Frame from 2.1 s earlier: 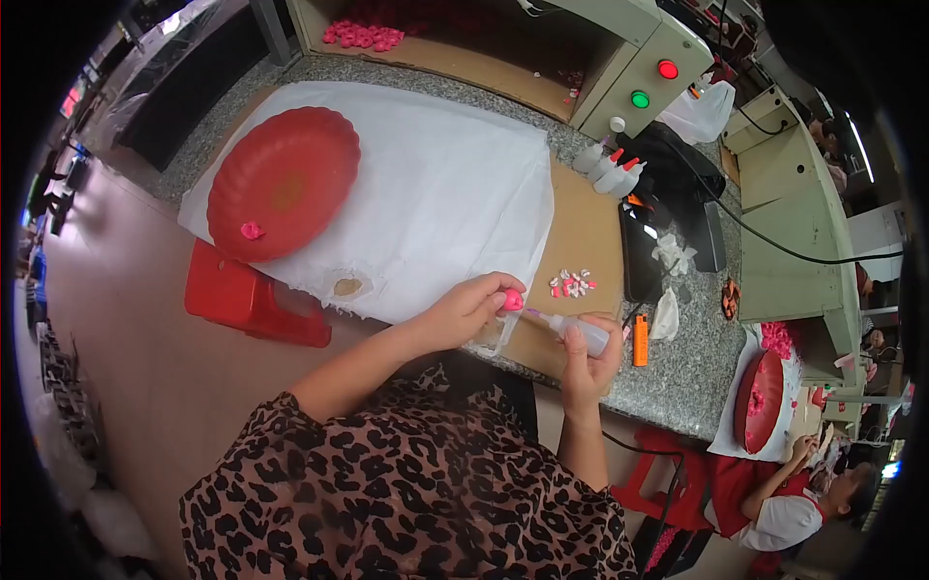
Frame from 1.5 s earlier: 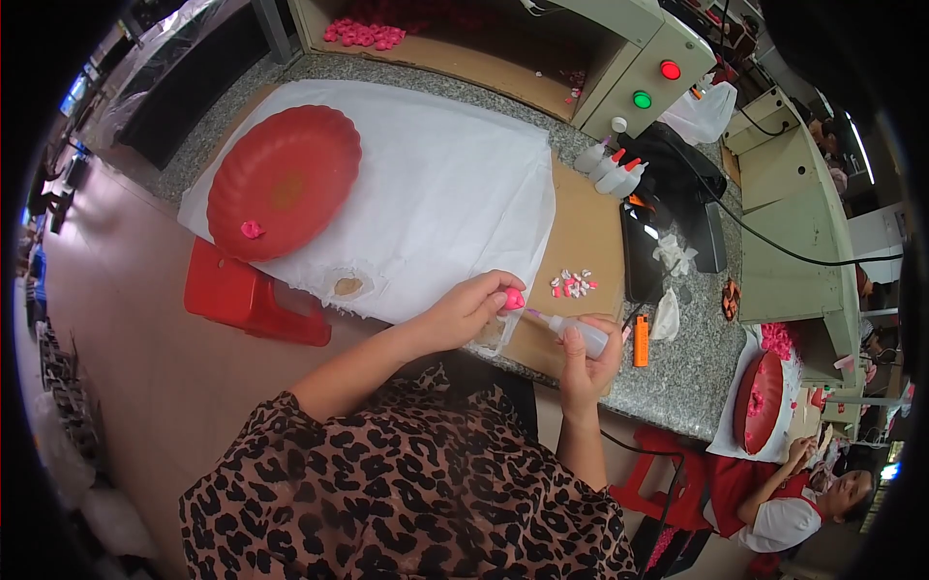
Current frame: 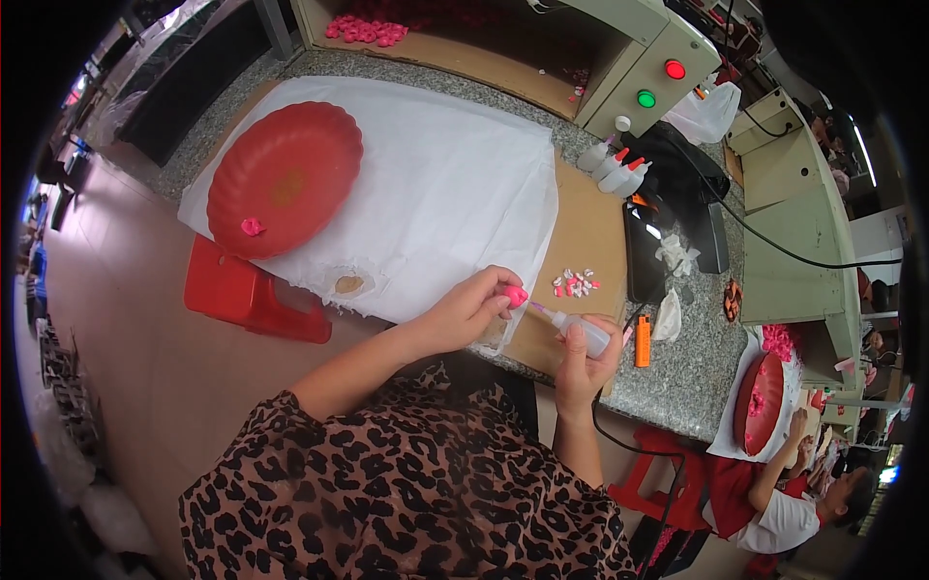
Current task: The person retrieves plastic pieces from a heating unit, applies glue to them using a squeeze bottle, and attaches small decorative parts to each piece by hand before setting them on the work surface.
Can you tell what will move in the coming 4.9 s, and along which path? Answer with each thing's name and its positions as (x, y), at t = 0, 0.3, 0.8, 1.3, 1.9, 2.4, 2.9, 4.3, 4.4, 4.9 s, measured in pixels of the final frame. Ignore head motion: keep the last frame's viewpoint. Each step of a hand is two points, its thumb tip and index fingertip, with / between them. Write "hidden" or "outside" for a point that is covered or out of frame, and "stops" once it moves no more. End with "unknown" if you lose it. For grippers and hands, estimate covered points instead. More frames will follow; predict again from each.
translucent glue squeeze bottle: (582, 333) (583, 334) (574, 344) (576, 343) (579, 343) (592, 332) (575, 301) (556, 338) stops
pink plastic piece: (514, 296) (514, 295) (511, 297) (511, 295) (510, 295) (505, 290) (507, 286) (521, 312) stops
left hand: (509, 302)/(518, 293) (509, 301)/(518, 293) (511, 312)/(511, 297) (509, 310)/(509, 297) (509, 307)/(510, 294) (508, 308)/(505, 293) (502, 297)/(507, 287) (524, 318)/(532, 306) stops
right hand: (578, 330)/(589, 321) (576, 332)/(588, 323) (566, 343)/(582, 334) (567, 341)/(583, 333) (570, 340)/(584, 331) (591, 334)/(600, 319) (568, 301)/(567, 289) (545, 320)/(542, 319) (542, 318)/(541, 319) (538, 316)/(535, 314)

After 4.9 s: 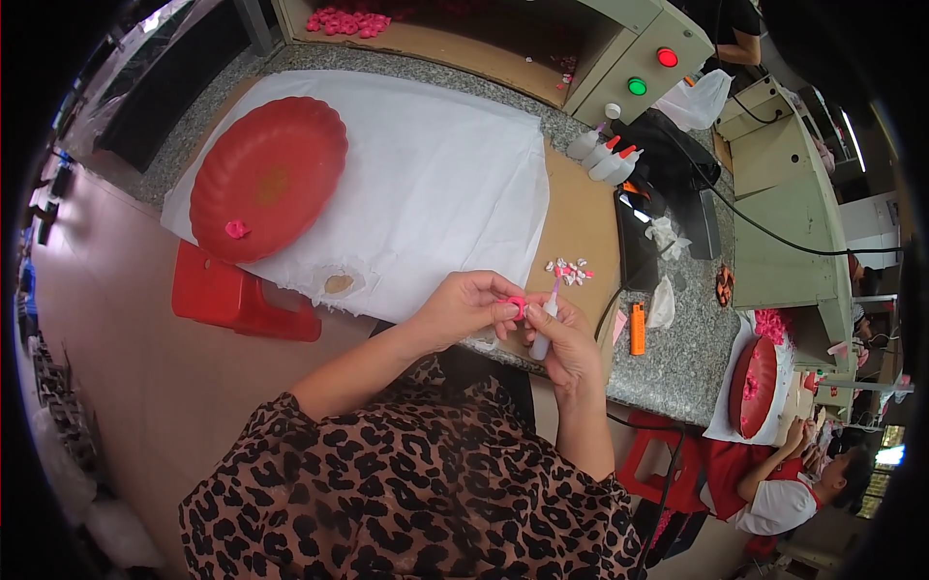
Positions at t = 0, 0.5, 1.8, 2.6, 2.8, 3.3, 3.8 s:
pink plastic piece: (515, 306) (524, 298) (535, 297) (532, 292) (532, 290) (541, 299) (526, 297)
left hand: (517, 308)/(525, 302) (521, 302)/(536, 292) (548, 305)/(551, 308) (550, 302)/(552, 305) (549, 300)/(552, 304) (555, 306)/(557, 309) (537, 318)/(541, 301)
right hand: (532, 307)/(529, 306) (541, 299)/(530, 299) (552, 299)/(542, 303) (553, 295)/(540, 305) (554, 293)/(541, 304) (559, 303)/(548, 307) (551, 297)/(541, 300)

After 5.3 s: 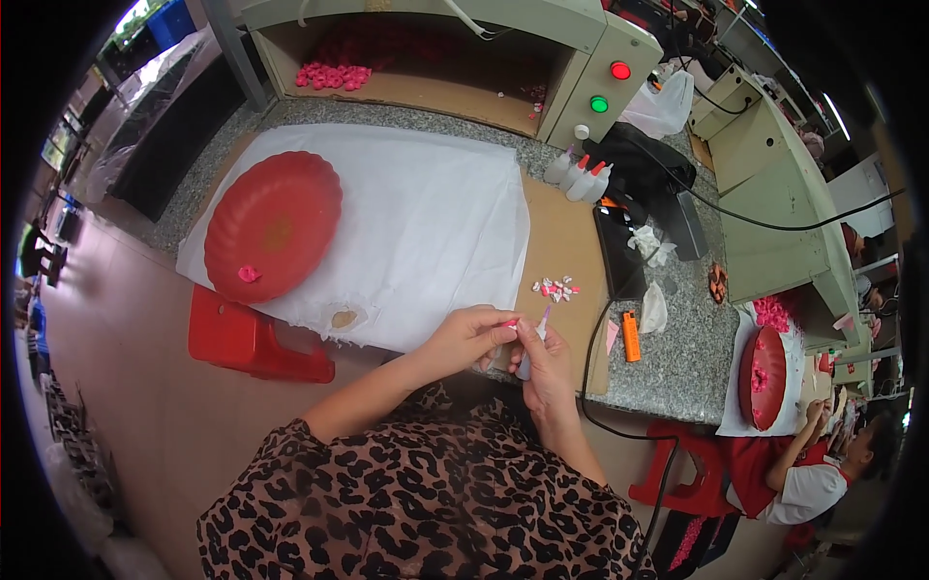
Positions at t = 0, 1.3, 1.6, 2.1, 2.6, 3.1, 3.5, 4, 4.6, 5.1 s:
translucent glue squeeze bottle: (531, 354) (562, 293) (586, 290) (601, 316) (598, 306) (594, 304) (595, 291) (575, 292) (534, 318) (564, 311)
pink plastic piece: (511, 325) hidden hidden hidden hidden hidden (252, 221) stops
handful of pink plastic pieces: hidden hidden hidden hidden hidden (493, 138) (505, 233) (467, 240) stops
pink plastic piece: hidden hidden hidden hidden hidden hidden (488, 264) (493, 258) (509, 296) (504, 289)
left hand: (515, 333)/(527, 324) (297, 213)/(296, 202) (372, 106)/(373, 103) (455, 55)/(446, 41) (466, 71)/(460, 59) (488, 175)/(493, 164) (492, 279)/(519, 240) (492, 274)/(495, 252) (496, 292)/(516, 306) (507, 302)/(513, 292)
right hand: (527, 324)/(518, 326) (550, 290)/(554, 281) (576, 284)/(581, 278) (590, 303)/(591, 299) (591, 296)/(593, 292) (585, 291)/(586, 292) (586, 279)/(586, 278) (591, 275)/(587, 268) (553, 296)/(526, 305) (577, 312)/(563, 293)

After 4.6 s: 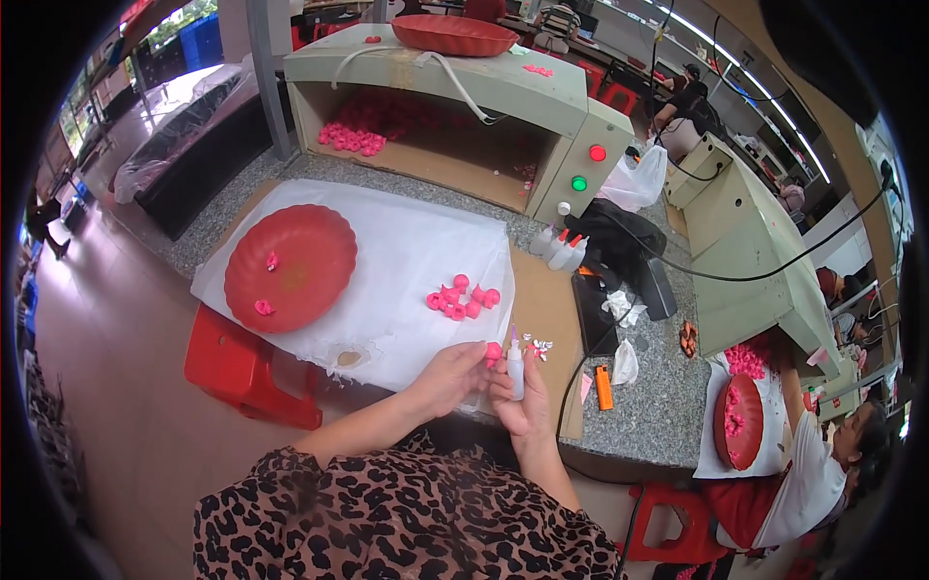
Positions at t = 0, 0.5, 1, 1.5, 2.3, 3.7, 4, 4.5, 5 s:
translucent glue squeeze bottle: (515, 371) (542, 365) (563, 373) (547, 389) (547, 388) (563, 378) (558, 380) stops
left hand: (482, 347)/(500, 360) (492, 357)/(497, 349) (496, 365)/(496, 350) stops
right hand: (533, 353)/(508, 359) (553, 365)/(542, 350) (571, 369)/(567, 363) (541, 387)/(549, 380) (538, 386)/(549, 378) (566, 373)/(565, 367) (559, 376)/(561, 371) (552, 377)/(556, 372) (551, 378)/(558, 373)

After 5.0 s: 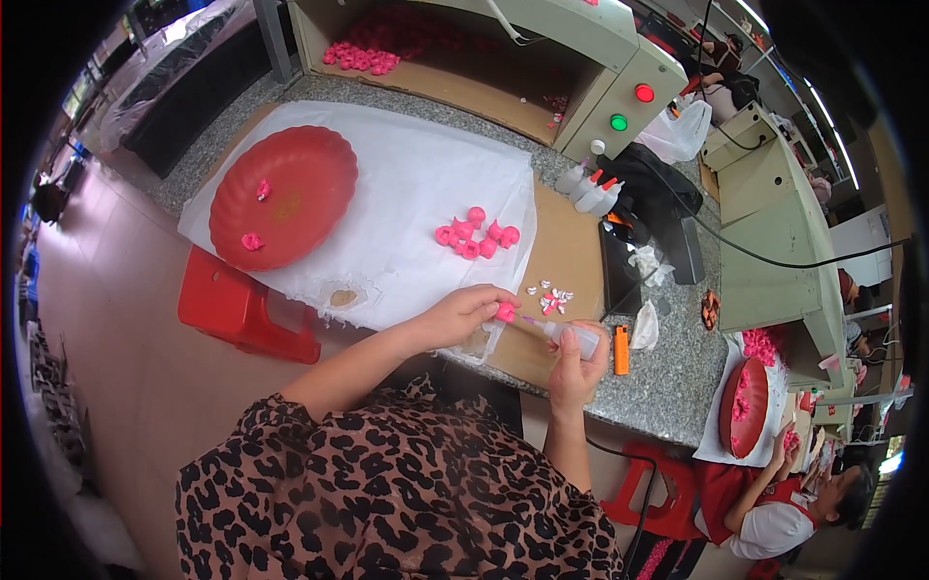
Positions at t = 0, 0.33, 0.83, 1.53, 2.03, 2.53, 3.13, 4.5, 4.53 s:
translucent glue squeeze bottle: (573, 338) (573, 338) (571, 340) (568, 345) (565, 346) (568, 347) (568, 344) (595, 340) (596, 340)
right hand: (570, 334)/(577, 329) (569, 335)/(575, 330) (568, 335)/(574, 332) (562, 341)/(571, 337) (559, 342)/(569, 338) (562, 342)/(570, 338) (566, 340)/(572, 336) (604, 339)/(602, 324) (605, 337)/(603, 323)

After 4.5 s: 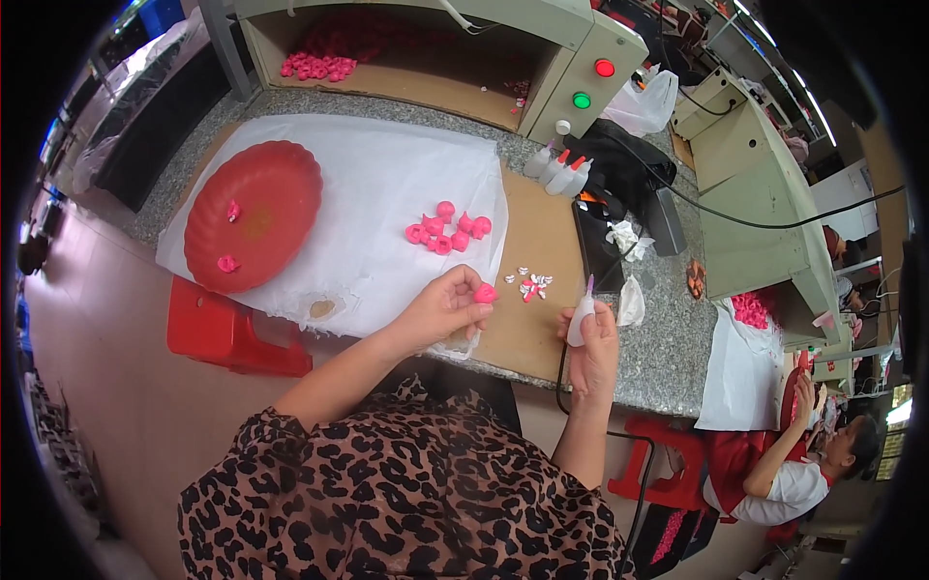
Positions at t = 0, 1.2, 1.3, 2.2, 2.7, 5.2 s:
translucent glue squeeze bottle: (581, 322) (549, 323) (545, 329) (527, 330) (515, 325) (514, 333)
small pink and white decorative part: hidden (529, 301) (523, 307) (501, 308) (495, 309) hidden
left hand: (491, 313)/(482, 301) (487, 302)/(499, 292) (491, 304)/(501, 292) unknown
right hand: (589, 318)/(586, 304) (536, 304)/(535, 303) (535, 308)/(530, 306) (512, 311)/(511, 313) (503, 309)/(504, 310) (516, 306)/(500, 315)

